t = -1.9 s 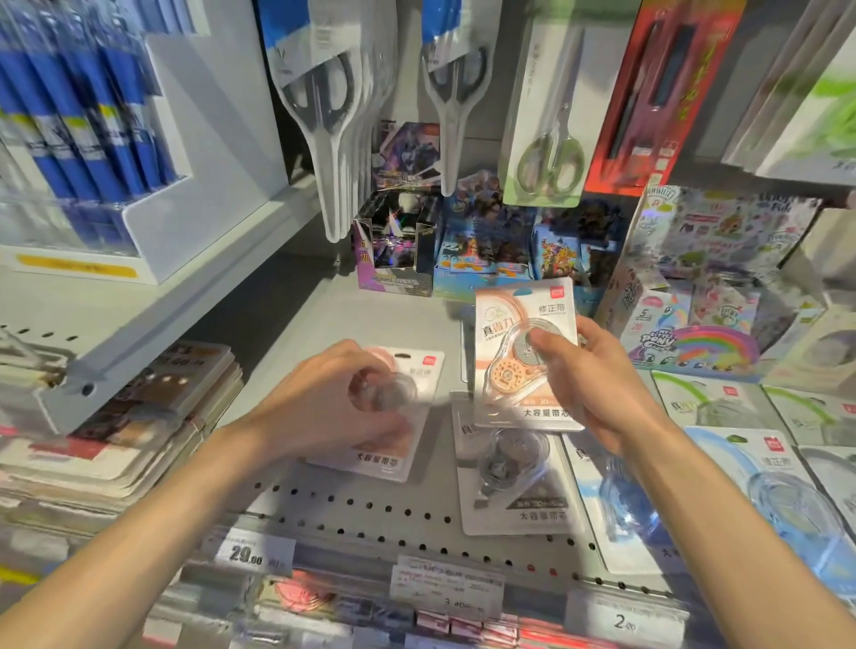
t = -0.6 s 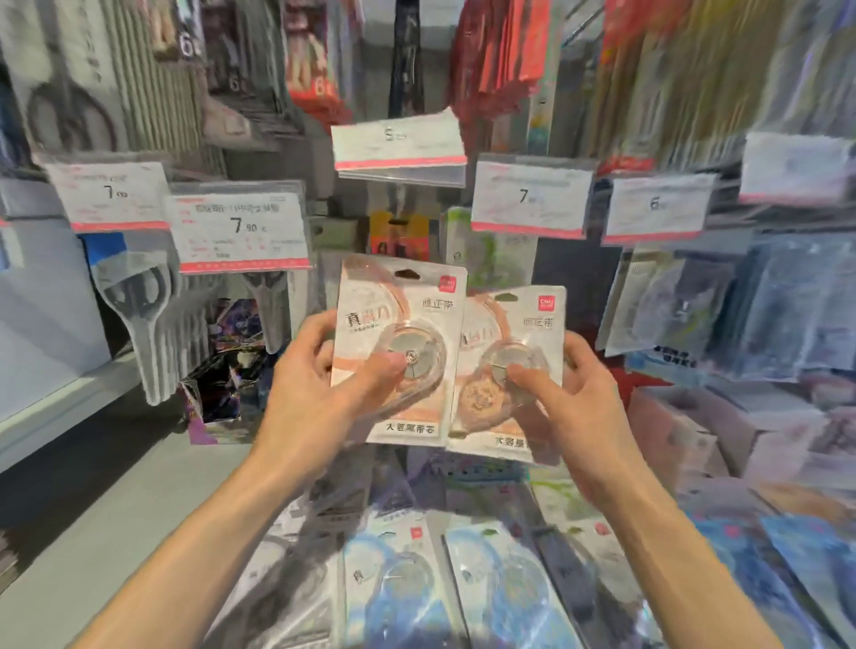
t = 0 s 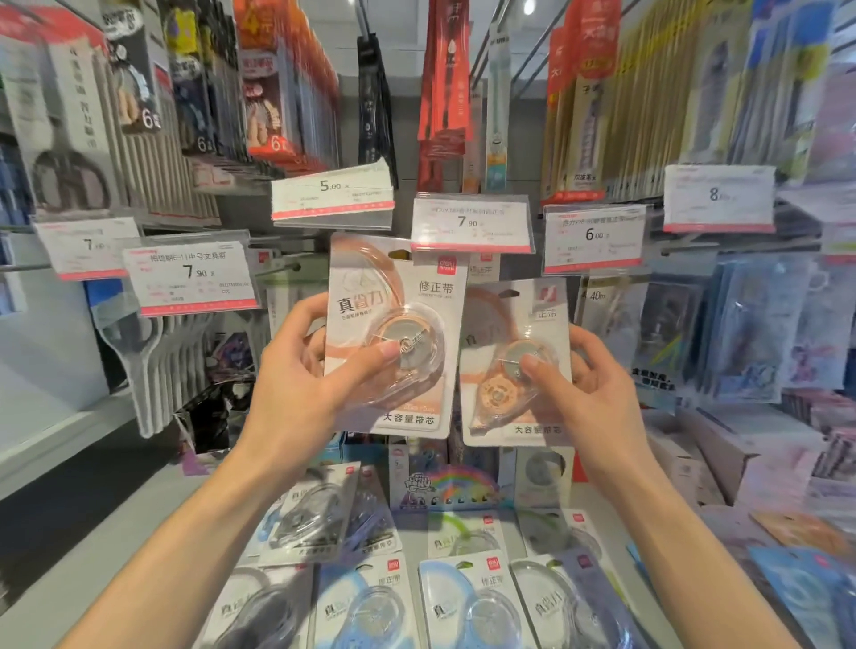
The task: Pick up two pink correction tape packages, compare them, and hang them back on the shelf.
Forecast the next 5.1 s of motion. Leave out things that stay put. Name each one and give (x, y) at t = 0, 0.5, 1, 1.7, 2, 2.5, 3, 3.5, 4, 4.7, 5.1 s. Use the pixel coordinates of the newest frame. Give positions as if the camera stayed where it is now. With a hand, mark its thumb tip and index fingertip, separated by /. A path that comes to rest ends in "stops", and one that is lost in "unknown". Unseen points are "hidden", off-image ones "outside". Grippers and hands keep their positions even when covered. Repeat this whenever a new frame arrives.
pink correction tape package: (515, 364) (485, 308) (486, 315) (488, 323) (474, 281) (474, 281) hidden hidden hidden hidden hidden
pink correction tape package: (395, 337) (390, 317) (395, 323) (412, 354) (444, 363) (497, 355) (480, 310) (467, 314) (456, 312) (455, 303) (455, 303)
left hand: (391, 350)/(358, 297) (386, 327)/(349, 269) (395, 330)/(357, 272) (415, 364)/(383, 318) (445, 367)/(419, 328) (438, 293)/(423, 271) (429, 261)/(431, 235) (427, 269)/(429, 243) (425, 289)/(426, 262) (297, 394)/(298, 378) (274, 511)/(269, 498)
right hand: (525, 357)/(540, 324) (481, 307)/(497, 283) (486, 301)/(501, 287) (500, 331)/(508, 328) (473, 373)/(474, 361) (513, 364)/(519, 350) (499, 321)/(509, 296) (489, 317)/(502, 294) (468, 310)/(476, 325) (449, 445)/(444, 448) (373, 506)/(368, 512)

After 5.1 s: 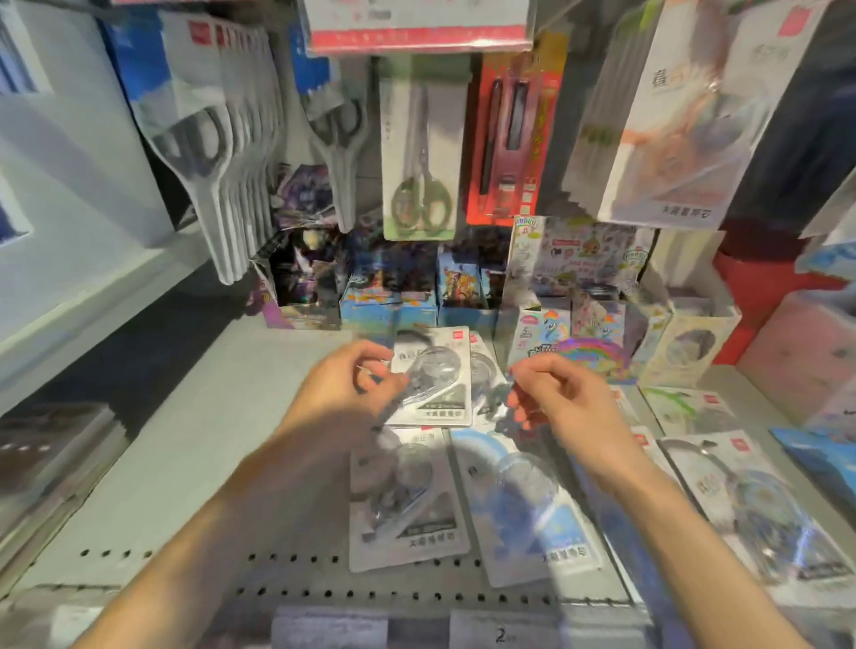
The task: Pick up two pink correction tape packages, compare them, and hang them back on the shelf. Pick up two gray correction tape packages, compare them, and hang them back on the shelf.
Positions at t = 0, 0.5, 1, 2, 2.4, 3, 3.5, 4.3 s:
gray correction tape package: (431, 377) (428, 374) (441, 371) (490, 412) (493, 403) (538, 341) (799, 244) outside
gray correction tape package: (405, 495) (405, 495) (405, 495) (380, 440) (426, 397) (417, 329) (605, 216) outside
left hand: (405, 374)/(393, 359) (429, 389)/(407, 364) (428, 392)/(415, 362) (399, 451)/(388, 387) (446, 404)/(425, 343) (427, 336)/(409, 298) (605, 247)/(580, 177) (850, 76)/outside
right hand: (519, 376)/(514, 382) (480, 389)/(470, 391) (442, 344)/(446, 341) (490, 387)/(494, 375) (445, 383)/(442, 358) (514, 348)/(525, 308) (762, 263)/(769, 204) outside

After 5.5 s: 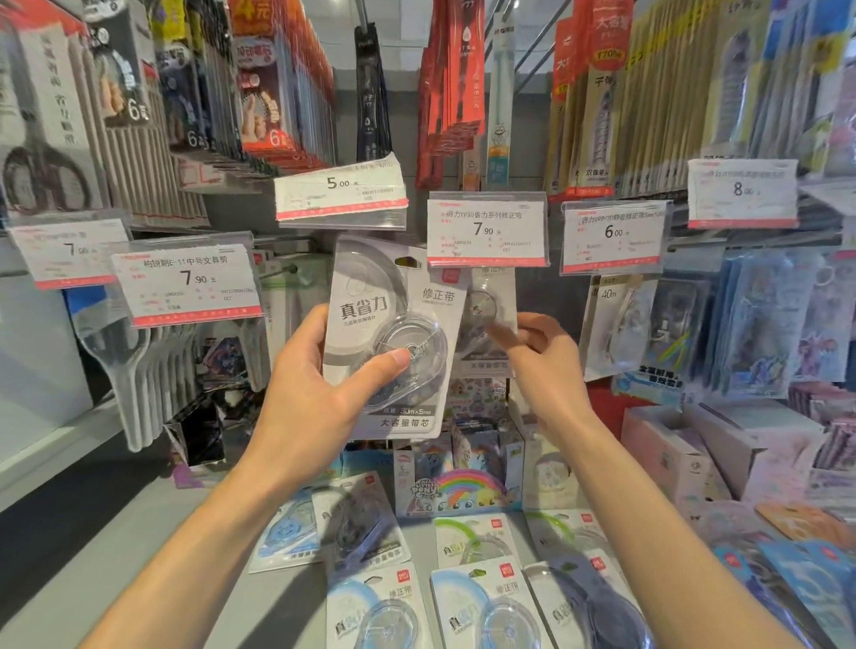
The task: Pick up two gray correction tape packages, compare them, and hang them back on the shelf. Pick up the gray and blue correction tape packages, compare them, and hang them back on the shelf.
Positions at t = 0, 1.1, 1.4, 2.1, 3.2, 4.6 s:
gray correction tape package: (484, 318) (484, 258) hidden hidden hidden hidden
gray correction tape package: (392, 339) (511, 354) (490, 316) (466, 315) (462, 300) (462, 300)
gray correction tape package: (361, 525) (361, 525) (361, 525) (361, 525) (361, 525) (357, 496)
left hand: (400, 355)/(379, 308) (448, 279)/(437, 249) (444, 261)/(443, 233) (436, 270)/(437, 254) (309, 465)/(310, 457) (300, 456)/(303, 449)
right hand: (489, 319)/(510, 316) (531, 356)/(543, 340) (510, 320)/(525, 297) (479, 305)/(495, 302) (448, 467)/(443, 474) (352, 489)/(361, 473)

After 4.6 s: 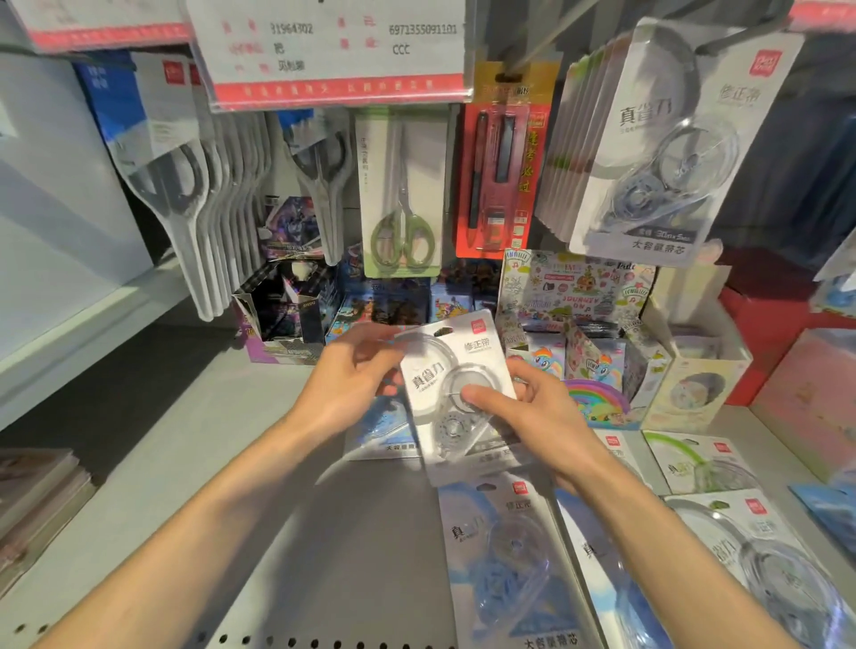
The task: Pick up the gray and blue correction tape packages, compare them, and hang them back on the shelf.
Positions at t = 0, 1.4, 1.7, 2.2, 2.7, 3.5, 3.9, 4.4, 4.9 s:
gray correction tape package: (461, 397) (550, 393) (621, 364) outside outside (776, 163) (734, 174) (831, 83) (831, 83)
blue correction tape package: (385, 426) (477, 392) (521, 354) (622, 221) (842, 133) (850, 126) (769, 179) (765, 261) (809, 272)
left hand: (399, 347)/(402, 339) (483, 393)/(426, 332) (513, 366)/(492, 321) (594, 249)/(569, 201) (747, 190)/(668, 93) (750, 182)/(666, 81) (700, 231)/(645, 151) (728, 278)/(675, 227) (774, 150)/(754, 87)
right hand: (466, 392)/(472, 374) (490, 389)/(494, 351) (573, 359)/(560, 321) (828, 299)/(829, 251) outside (751, 145)/(739, 164) (702, 170)/(672, 213) (755, 287)/(727, 283) (793, 284)/(797, 261)

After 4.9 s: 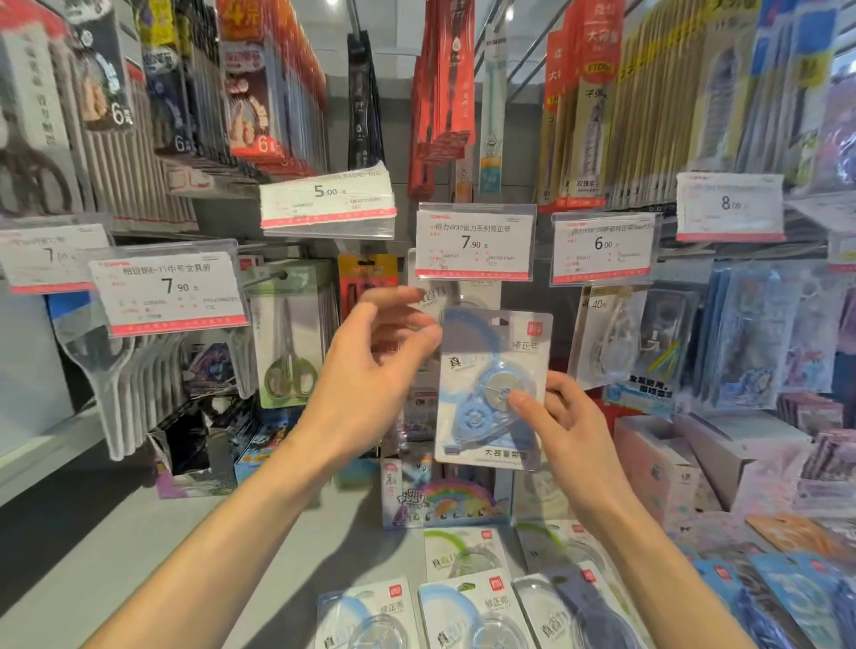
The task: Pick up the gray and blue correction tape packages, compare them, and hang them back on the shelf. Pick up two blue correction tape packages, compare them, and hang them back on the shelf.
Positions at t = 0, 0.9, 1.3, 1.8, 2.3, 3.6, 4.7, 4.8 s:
blue correction tape package: (491, 388) (473, 329) (455, 325) (450, 311) stops
blue correction tape package: (365, 618) (365, 618) (365, 618) (365, 618) (365, 618) (398, 533) (347, 556) (347, 554)
blue correction tape package: (475, 614) (475, 614) (475, 614) (475, 614) (475, 614) (475, 614) (465, 632) (451, 600)
left hand: (433, 330)/(422, 299) (430, 282)/(428, 253) (430, 303)/(427, 276) (415, 341)/(417, 315) (388, 528)/(383, 500) (400, 535)/(372, 484) (357, 559)/(348, 535) (355, 556)/(348, 532)
right hand: (513, 393)/(516, 378) (494, 314)/(502, 301) (471, 316)/(479, 330) (490, 354)/(495, 339) (480, 485)/(476, 496) (428, 520)/(432, 504) (474, 535)/(470, 528) (472, 511)/(466, 505)

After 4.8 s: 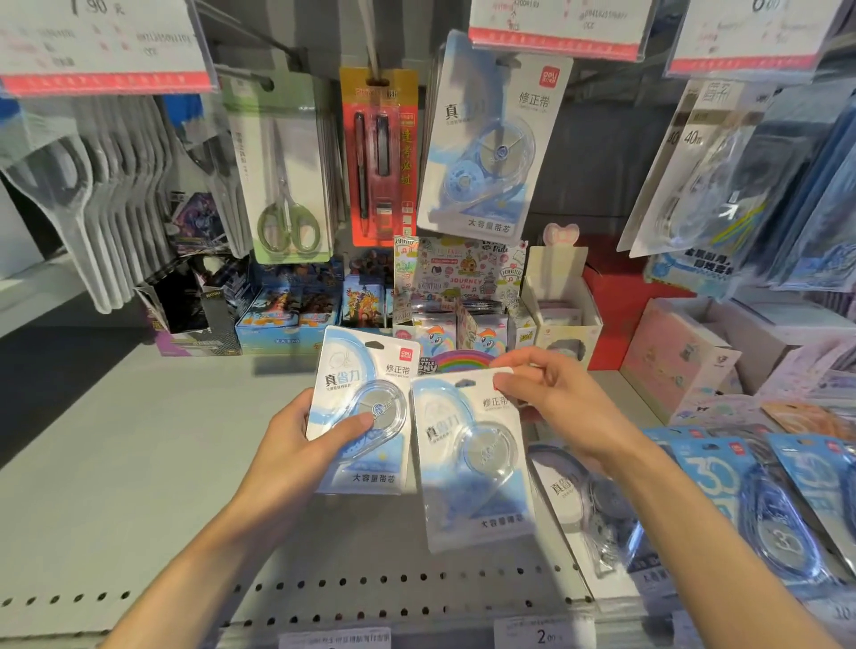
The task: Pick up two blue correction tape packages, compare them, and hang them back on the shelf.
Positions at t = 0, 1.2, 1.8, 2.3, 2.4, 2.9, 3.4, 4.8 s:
blue correction tape package: (471, 459) (542, 195) (707, 116) outside (663, 0) (565, 75) (567, 90) hidden
left hand: (368, 415)/(360, 393) (376, 261)/(362, 234) (402, 173)/(387, 125) (392, 140)/(377, 86) (392, 137)/(372, 84) (396, 152)/(373, 104) (411, 197)/(397, 156) outside
right hand: (493, 380)/(487, 373) (522, 297)/(538, 273) (569, 260)/(589, 236) (556, 166)/(576, 144) (553, 161)/(572, 140) (510, 164)/(533, 154) (521, 198)/(525, 188) (575, 166)/(581, 149)

